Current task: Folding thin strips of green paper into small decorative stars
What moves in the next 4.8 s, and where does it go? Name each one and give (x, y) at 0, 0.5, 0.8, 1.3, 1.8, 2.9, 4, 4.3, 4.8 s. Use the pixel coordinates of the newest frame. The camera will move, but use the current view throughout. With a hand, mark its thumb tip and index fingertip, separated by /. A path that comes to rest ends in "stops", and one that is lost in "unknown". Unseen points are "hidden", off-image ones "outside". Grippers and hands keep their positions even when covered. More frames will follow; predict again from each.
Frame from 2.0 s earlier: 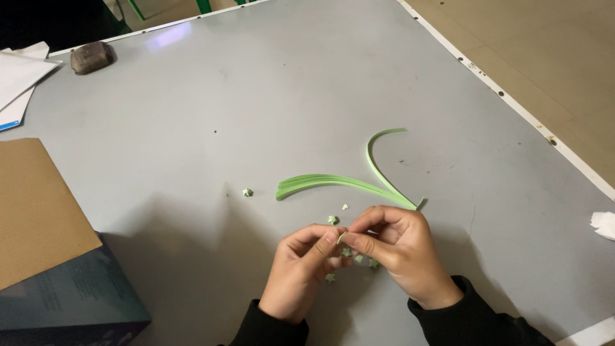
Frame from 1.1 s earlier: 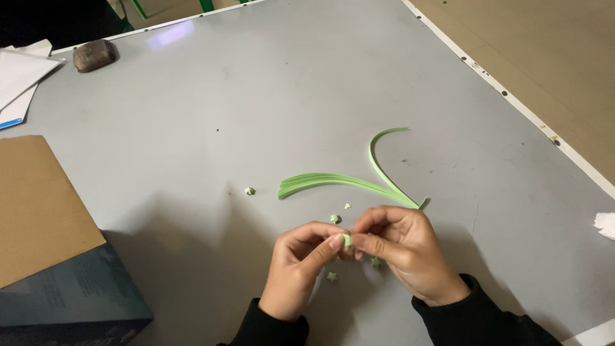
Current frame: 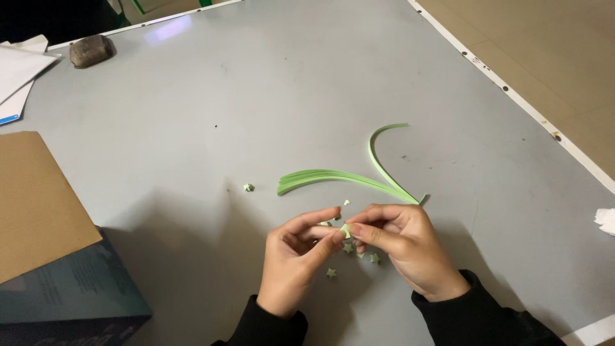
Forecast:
small green paper star: (345, 231) (343, 230) (346, 231) (351, 238) (352, 241) (354, 237) (351, 239) stops
left hand: (341, 235)/(338, 213) (336, 230)/(329, 212) (340, 231)/(331, 220) (343, 241)/(344, 237) (346, 239)/(339, 243) (341, 241)/(345, 233) (345, 245)/(335, 246) stops
right hand: (351, 229)/(345, 231) (342, 241)/(338, 224) (343, 240)/(345, 227) (346, 244)/(345, 234) (348, 246)/(350, 238) (352, 248)/(354, 235) (349, 251)/(351, 234) stops

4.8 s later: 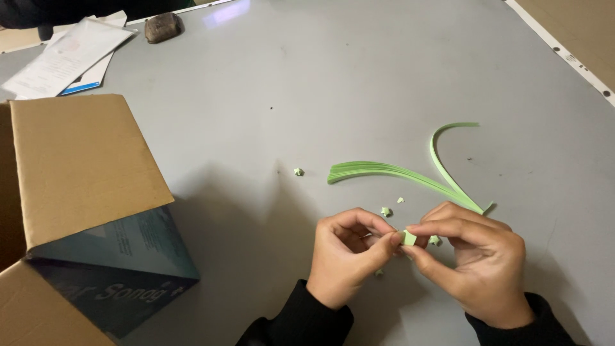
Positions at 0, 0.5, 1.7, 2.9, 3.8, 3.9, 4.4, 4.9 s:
left hand: (402, 235)/(389, 239) (401, 237)/(406, 229) (397, 229)/(390, 237) (397, 229)/(395, 228) (393, 227)/(395, 234) (393, 227)/(395, 234) (392, 229)/(392, 235) (403, 234)/(405, 238)

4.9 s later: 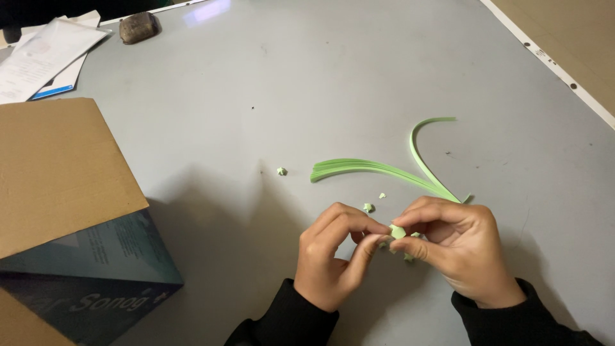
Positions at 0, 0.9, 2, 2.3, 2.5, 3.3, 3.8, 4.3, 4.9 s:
small green paper star: (397, 232) (398, 239) (395, 236) (400, 236) (404, 233) (396, 235) (381, 227) hidden hidden
left hand: (382, 229)/(384, 234) (384, 235)/(383, 240) (379, 235)/(379, 238) (382, 231)/(384, 236) (384, 234)/(386, 235) (382, 235)/(382, 238) (389, 230)/(381, 228) (375, 226)/(375, 204) (461, 203)/(474, 190)
right hand: (392, 246)/(395, 228) (400, 249)/(387, 231) (391, 249)/(394, 234) (405, 244)/(390, 230) (408, 243)/(400, 230) (395, 245)/(389, 231) (382, 236)/(374, 226) (471, 214)/(474, 191) (453, 198)/(454, 201)

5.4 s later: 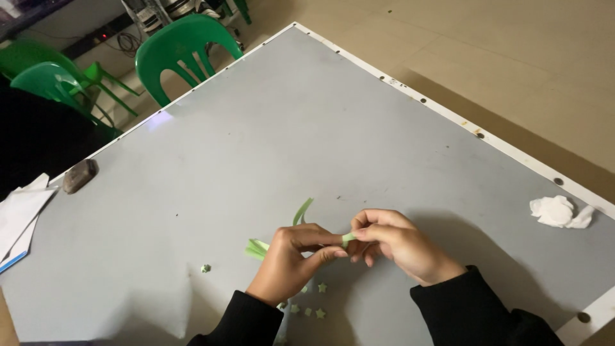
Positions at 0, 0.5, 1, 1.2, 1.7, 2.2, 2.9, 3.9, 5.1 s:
bundle of green paper strips: (293, 245) (312, 257) (325, 272) (323, 260) (328, 234) stops
single green paper strip: hidden hidden (336, 225) (321, 220) (272, 338) (305, 336) (240, 285) (257, 287) (293, 282)
left hand: (344, 251)/(350, 244) (339, 243)/(349, 240) (327, 217)/(329, 215) (300, 198)/(303, 202) (262, 275)/(246, 255) (280, 306)/(274, 274) (260, 287)/(265, 292) (261, 288)/(278, 295) (269, 313)/(267, 325)
right hand: (357, 232)/(358, 238) (363, 231)/(364, 238) (342, 243)/(348, 222) (339, 241)/(351, 219) (358, 216)/(398, 176) (287, 287)/(290, 306) (289, 285)/(283, 265) (296, 275)/(293, 290) (290, 296)/(292, 302)

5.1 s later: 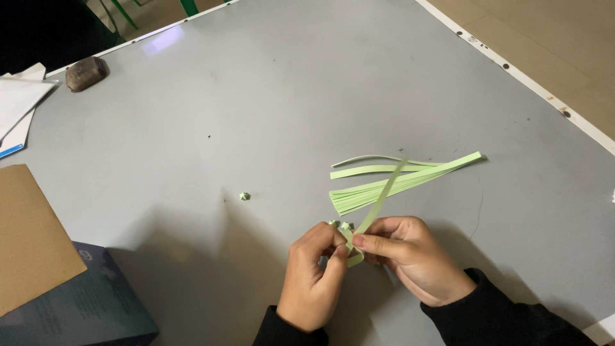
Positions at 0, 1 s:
left hand: (343, 250)/(339, 263) (335, 226)/(337, 233)

